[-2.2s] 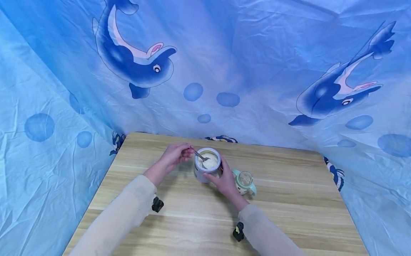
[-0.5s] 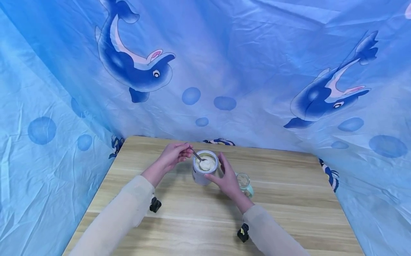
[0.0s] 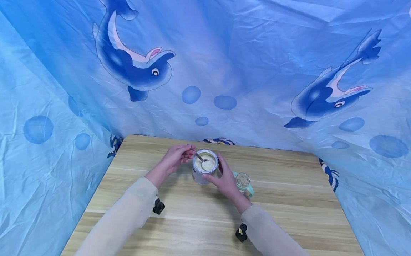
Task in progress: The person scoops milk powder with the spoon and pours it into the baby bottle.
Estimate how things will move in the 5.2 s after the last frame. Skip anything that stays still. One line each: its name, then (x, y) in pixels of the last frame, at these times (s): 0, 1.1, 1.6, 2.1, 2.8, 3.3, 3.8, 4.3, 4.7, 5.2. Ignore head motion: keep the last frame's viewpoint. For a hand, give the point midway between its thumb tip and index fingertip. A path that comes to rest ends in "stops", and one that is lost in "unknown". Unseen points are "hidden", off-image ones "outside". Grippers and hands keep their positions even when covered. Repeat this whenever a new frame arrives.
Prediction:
small brown spoon: (200, 159) (200, 156) (200, 154) (204, 153) (220, 152) (230, 155) (235, 161) (238, 166) stops
left hand: (189, 147) (187, 143) (184, 142) (189, 140) (206, 139) (217, 142) (224, 148) (227, 152) (228, 153) (229, 155)
right hand: (207, 165) (208, 165) (209, 164) (216, 160) (234, 163) (247, 171) (247, 180) (244, 183) (241, 184) (239, 184)

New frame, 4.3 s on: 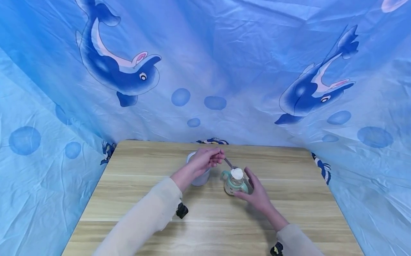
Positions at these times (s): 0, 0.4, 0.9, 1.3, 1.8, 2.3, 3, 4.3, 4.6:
left hand: (219, 151) (220, 153) (221, 155) (222, 157) (224, 158) (226, 160) (226, 161) (222, 164) (222, 164)

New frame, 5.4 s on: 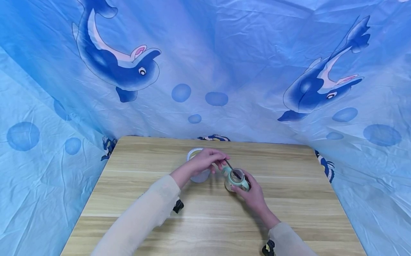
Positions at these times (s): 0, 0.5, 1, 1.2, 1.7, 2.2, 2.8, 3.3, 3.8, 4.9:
small brown spoon: (231, 168) (231, 166) (226, 156) (220, 151) (201, 146) (190, 148) (189, 152) (191, 154) (194, 156) (193, 160)
left hand: (225, 158) (222, 154) (213, 145) (207, 140) (187, 136) (177, 141) (179, 147) (182, 151) (184, 154) (182, 158)
right hand: (233, 180) (233, 179) (237, 172) (233, 166) (212, 159) (203, 161) (200, 163) stops

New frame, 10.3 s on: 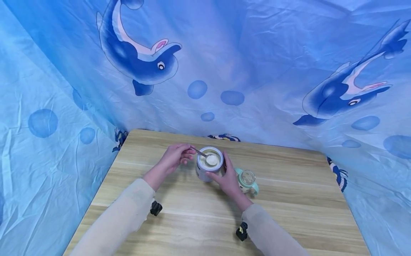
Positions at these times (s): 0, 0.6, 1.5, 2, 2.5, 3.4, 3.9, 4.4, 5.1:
small brown spoon: (203, 154) (203, 153) (204, 154) (202, 150) (208, 146) (226, 148) (236, 154) (239, 160) (242, 167)
left hand: (189, 147) (190, 144) (192, 145) (190, 140) (197, 136) (212, 137) (220, 141) (224, 149) (226, 156)
right hand: (212, 162) (214, 160) (213, 160) (215, 158) (222, 155) (252, 164) (257, 171) (253, 178) (247, 180)

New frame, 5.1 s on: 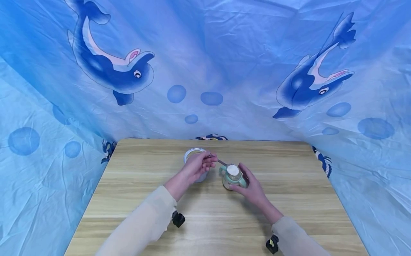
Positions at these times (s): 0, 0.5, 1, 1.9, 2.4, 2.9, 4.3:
left hand: (210, 155) (211, 157) (213, 156) (219, 159) (220, 159) (221, 161) (216, 166)

